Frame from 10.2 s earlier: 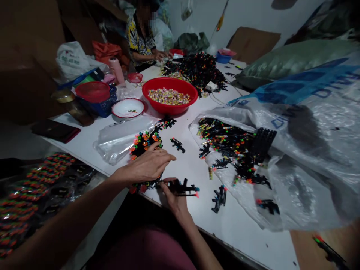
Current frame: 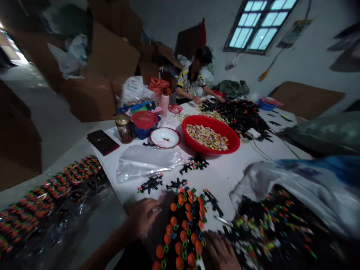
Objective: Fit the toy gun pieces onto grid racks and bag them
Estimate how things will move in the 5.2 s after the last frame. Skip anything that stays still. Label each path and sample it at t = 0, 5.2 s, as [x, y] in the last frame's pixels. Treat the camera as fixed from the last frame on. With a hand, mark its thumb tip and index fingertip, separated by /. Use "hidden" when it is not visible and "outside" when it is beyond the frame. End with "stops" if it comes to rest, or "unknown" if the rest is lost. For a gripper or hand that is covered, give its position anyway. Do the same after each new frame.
left hand: [157, 208]/[163, 204] [179, 106]/[176, 112]

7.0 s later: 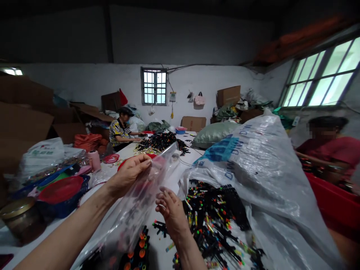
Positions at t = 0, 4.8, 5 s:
rack of black toy guns with orange and green tips: [137, 253] hidden outside
clear plastic bag: [138, 202] hidden outside

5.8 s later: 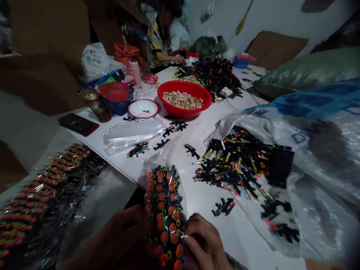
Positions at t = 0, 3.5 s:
rack of black toy guns with orange and green tips: [164, 215] [70, 191]
clear plastic bag: [164, 202] [70, 191]
left hand: [150, 223]/[143, 232] [52, 184]/[59, 192]
right hand: [185, 230]/[186, 237] [94, 148]/[88, 152]

